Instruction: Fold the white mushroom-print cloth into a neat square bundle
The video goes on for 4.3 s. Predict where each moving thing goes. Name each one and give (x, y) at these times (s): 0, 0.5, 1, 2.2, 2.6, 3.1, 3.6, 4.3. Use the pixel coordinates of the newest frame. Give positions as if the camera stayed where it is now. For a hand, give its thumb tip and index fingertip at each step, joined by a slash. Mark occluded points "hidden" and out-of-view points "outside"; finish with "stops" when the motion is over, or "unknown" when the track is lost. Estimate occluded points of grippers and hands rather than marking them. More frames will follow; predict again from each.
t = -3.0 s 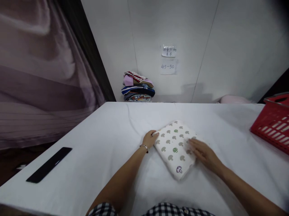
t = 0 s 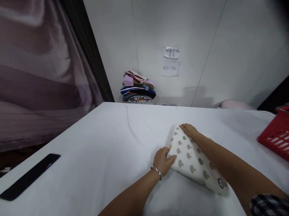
white mushroom-print cloth: (196, 157) (196, 157) (195, 154) (196, 154) (195, 151) (196, 152) (194, 150) (197, 150)
left hand: (174, 156)/(171, 153) (174, 156)/(171, 152) (189, 181)/(185, 164) (173, 135)/(171, 136) (173, 155)/(168, 158) (174, 137)/(169, 138) (170, 137)/(167, 140) (183, 171)/(183, 164)
right hand: (180, 126)/(181, 129) (185, 128)/(188, 131) (180, 129)/(183, 131) unknown

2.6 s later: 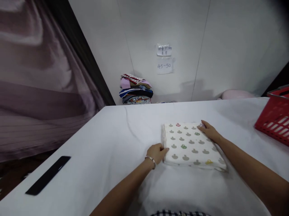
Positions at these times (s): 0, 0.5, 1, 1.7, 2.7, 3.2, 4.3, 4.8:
white mushroom-print cloth: (190, 144) (190, 144) (189, 143) (190, 142) (190, 144) (189, 143) (195, 140) (195, 141)
left hand: (168, 149)/(164, 152) (169, 133)/(165, 134) (166, 133)/(164, 136) (177, 162)/(177, 156) (177, 163)/(177, 158) (178, 165)/(179, 153) (169, 142)/(173, 140) (169, 141)/(173, 140)
right hand: (199, 127)/(200, 121) (211, 145)/(214, 139) (208, 146)/(209, 137) (222, 169)/(217, 157) (222, 168)/(216, 151) (204, 169)/(199, 153) (191, 165)/(190, 162) (192, 161)/(191, 162)

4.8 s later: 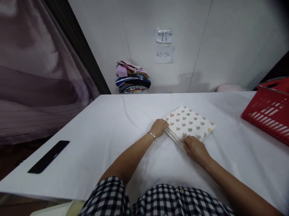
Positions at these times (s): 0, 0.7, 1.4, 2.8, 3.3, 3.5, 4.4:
left hand: (165, 127)/(169, 126) (164, 127)/(168, 126) (162, 128)/(167, 126) (175, 138)/(173, 138) (175, 142)/(174, 140) (177, 141)/(175, 140) (179, 141)/(176, 141)
right hand: (185, 142)/(183, 144) (184, 144)/(183, 145) (183, 146)/(180, 144) (200, 143)/(196, 144) (197, 147)/(194, 145) (198, 143)/(196, 142) (190, 142)/(190, 140)

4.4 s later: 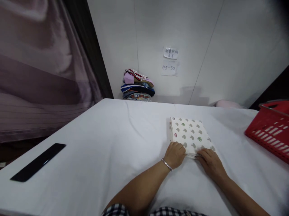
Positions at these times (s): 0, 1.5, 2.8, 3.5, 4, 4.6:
left hand: (186, 154)/(183, 154) (170, 141)/(171, 137) (172, 138)/(173, 140) stops
right hand: (198, 157)/(197, 154) (172, 142)/(176, 144) (176, 142)/(178, 145) (178, 141)/(181, 142) (174, 143)/(178, 144) (176, 142)/(179, 144)

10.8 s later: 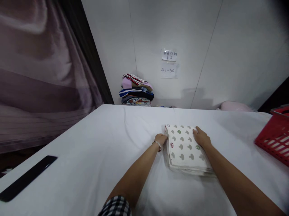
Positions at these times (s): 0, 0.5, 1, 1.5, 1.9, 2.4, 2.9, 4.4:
white mushroom-print cloth: (187, 148) (187, 148) (189, 149) (188, 148) (188, 147) (189, 148) (185, 149) (175, 148)
left hand: (167, 137)/(167, 139) (170, 142)/(169, 146) (168, 145)/(168, 145) (168, 144)/(168, 146) (167, 146)/(168, 147) (167, 145)/(165, 139) (167, 145)/(164, 137) (160, 176)/(169, 164)
right hand: (194, 130)/(196, 127) (195, 130)/(196, 127) (167, 137)/(164, 133) (165, 132)/(163, 128) (169, 143)/(165, 138) (194, 179)/(185, 165) (202, 162)/(203, 152) (202, 162)/(194, 152)

